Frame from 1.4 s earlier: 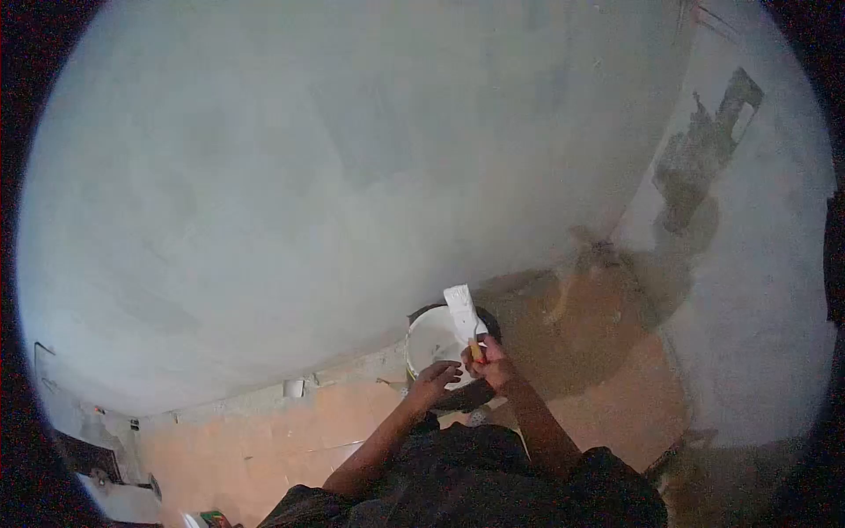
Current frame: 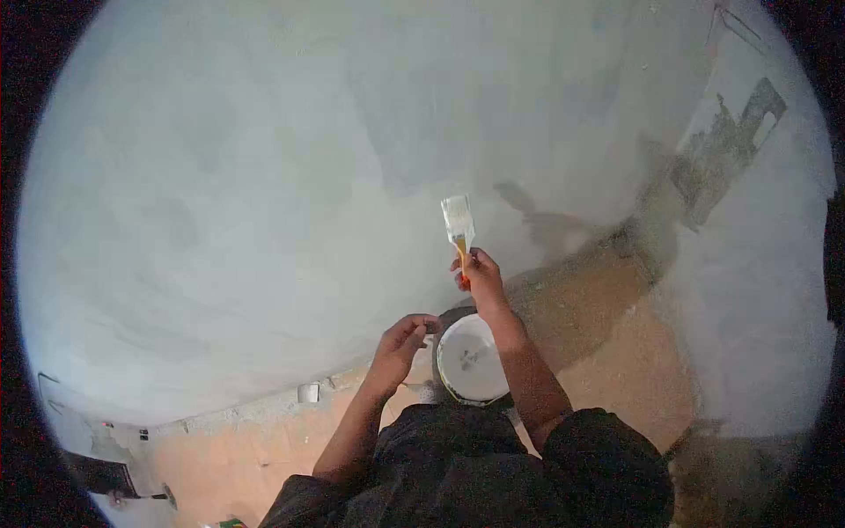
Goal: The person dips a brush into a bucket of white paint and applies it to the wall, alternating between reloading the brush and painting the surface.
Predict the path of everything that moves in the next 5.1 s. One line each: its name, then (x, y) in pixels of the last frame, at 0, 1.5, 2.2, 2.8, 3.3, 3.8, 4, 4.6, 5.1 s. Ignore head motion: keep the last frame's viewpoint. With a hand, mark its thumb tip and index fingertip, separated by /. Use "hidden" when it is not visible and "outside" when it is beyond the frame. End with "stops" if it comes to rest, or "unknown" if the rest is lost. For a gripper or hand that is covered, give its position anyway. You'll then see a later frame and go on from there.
paintbrush with yellow handle: (461, 238) (478, 182) (471, 198) (472, 247) (479, 230) (472, 227) (473, 231) (460, 221) (440, 193)
left hand: (425, 331)/(436, 328) (436, 337)/(447, 335) (426, 318)/(438, 317) (476, 280)/(483, 277) (493, 241)/(500, 251) (492, 247)/(497, 251) (485, 254)/(488, 251) (466, 238)/(474, 244) (450, 201)/(455, 208)
right hand: (467, 255)/(458, 261) (484, 194)/(477, 215) (479, 197)/(476, 221) (474, 243)/(471, 261) (490, 239)/(479, 247) (507, 240)/(492, 253) (521, 246)/(505, 261) (517, 231)/(506, 246) (521, 229)/(515, 243)

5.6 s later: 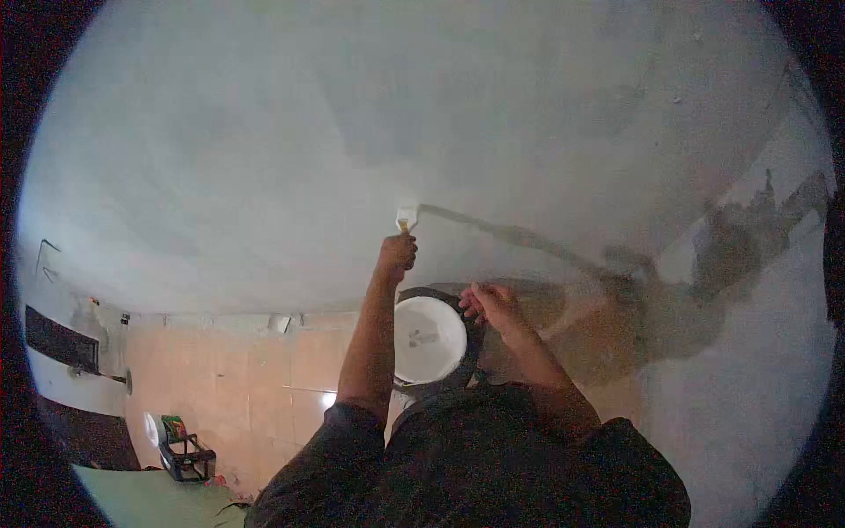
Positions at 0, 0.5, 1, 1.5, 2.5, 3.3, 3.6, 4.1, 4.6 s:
paintbrush with yellow handle: (405, 222) (359, 159) (404, 219) (419, 179) (448, 240) (453, 158) (459, 211) (457, 176) (438, 154)
left hand: (408, 230)/(416, 242) (361, 179)/(371, 193) (409, 232)/(410, 241) (424, 198)/(420, 201) (453, 253)/(449, 259) (457, 176)/(462, 187) (464, 223)/(466, 233) (464, 177)/(468, 193) (441, 172)/(452, 182)
right hand: (474, 283)/(464, 296) (451, 293)/(443, 305) (460, 299)/(452, 310) (459, 289)/(452, 298) (508, 279)/(497, 293) (517, 295)/(506, 305) (535, 303)/(525, 315) (531, 299)/(520, 309) (526, 292)/(515, 305)

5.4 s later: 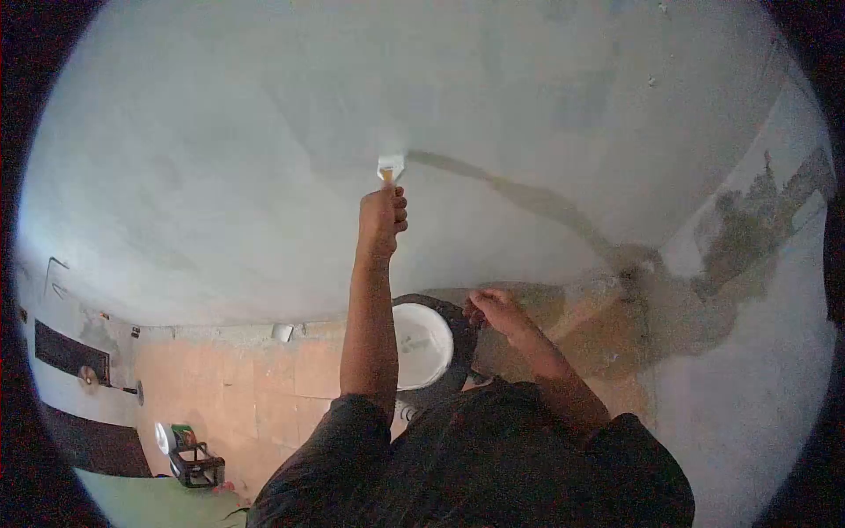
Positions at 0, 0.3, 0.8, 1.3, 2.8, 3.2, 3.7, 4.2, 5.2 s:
paintbrush with yellow handle: (389, 172) (389, 191) (405, 235) (364, 163) (397, 271) (343, 203) (354, 230) (338, 209) (365, 241)
left hand: (391, 185)/(399, 194) (390, 205)/(400, 216) (412, 242)/(413, 254) (368, 182)/(378, 193) (404, 273)/(404, 283) (342, 212)/(350, 223) (359, 243)/(364, 250) (330, 208)/(344, 221) (373, 246)/(365, 254)
right hand: (472, 294)/(465, 304) (471, 290)/(465, 302) (461, 288)/(453, 299) (442, 291)/(437, 302) (443, 303)/(439, 311) (439, 307)/(434, 315) (431, 307)/(426, 317) (439, 306)/(434, 315) (463, 305)/(459, 316)

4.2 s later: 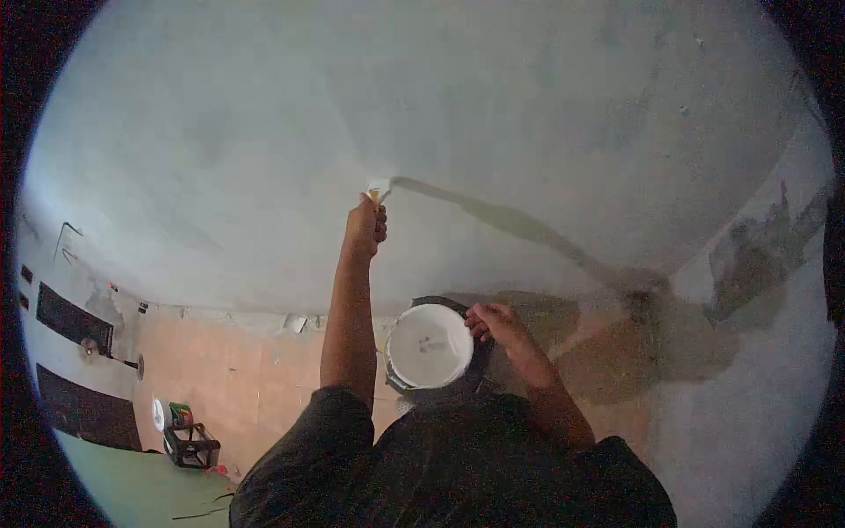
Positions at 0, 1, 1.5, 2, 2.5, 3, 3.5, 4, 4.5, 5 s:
paintbrush with yellow handle: (376, 193) (398, 232) (365, 157) (411, 220) (401, 182) (374, 104) (419, 239) (371, 152) (421, 300) (426, 323)
left hand: (367, 191)/(381, 206) (406, 238)/(398, 245) (357, 173)/(368, 187) (414, 237)/(418, 241) (405, 186)/(406, 198) (378, 126)/(391, 138) (425, 246)/(422, 255) (369, 170)/(384, 184) (426, 314)/(438, 318) (405, 335)/(416, 343)
right hand: (476, 305)/(469, 315) (500, 306)/(493, 318) (473, 302)/(465, 313) (462, 309)/(456, 322) (475, 304)/(469, 315) (474, 306)/(466, 316) (476, 306)/(468, 317) (468, 308)/(461, 320) (440, 330)/(444, 340) (437, 333)/(438, 341)

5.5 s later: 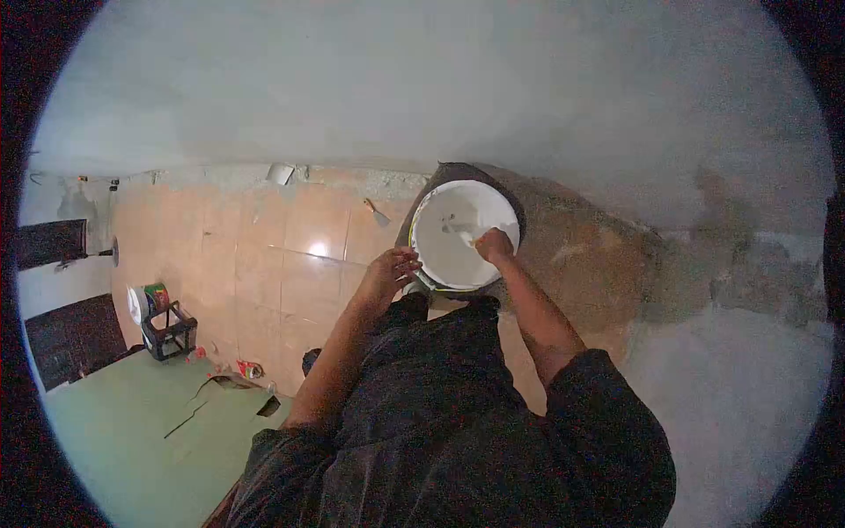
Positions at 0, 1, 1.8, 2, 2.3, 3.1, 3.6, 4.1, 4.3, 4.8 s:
paintbrush with yellow handle: (470, 240) (437, 243) (446, 255) (454, 236) (478, 229) (506, 175) outside outside outside hidden
left hand: (397, 253)/(411, 253) (389, 276)/(405, 276) (399, 261)/(408, 258) (358, 238)/(363, 227) (368, 222)/(375, 209) outside unknown
right hand: (478, 242)/(484, 242) (446, 247)/(448, 248) (461, 255)/(465, 260) (493, 249)/(494, 260) (515, 268)/(498, 260) (512, 212)/(493, 212) (520, 6)/outside (496, 0)/(512, 13) outside unknown

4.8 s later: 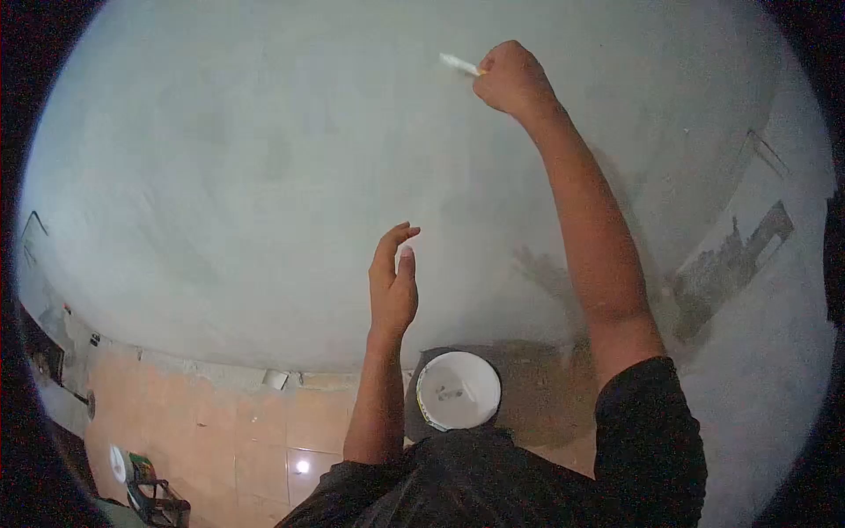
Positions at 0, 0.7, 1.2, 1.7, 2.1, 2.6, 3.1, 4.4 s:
paintbrush with yellow handle: (469, 69) (446, 217) (485, 99) (469, 197) (503, 44) (472, 107) outside outside
left hand: (408, 249)/(415, 232) (412, 255)/(420, 236) (434, 263)/(441, 244) (451, 253)/(458, 231) (451, 244)/(456, 222) (448, 186)/(446, 161) (416, 211)/(415, 178) (425, 178)/(429, 147)
right hand: (483, 85)/(494, 77) (458, 227)/(459, 217) (492, 124)/(497, 110) (487, 206)/(484, 196) (527, 56)/(526, 53) (487, 135)/(484, 125) outside outside

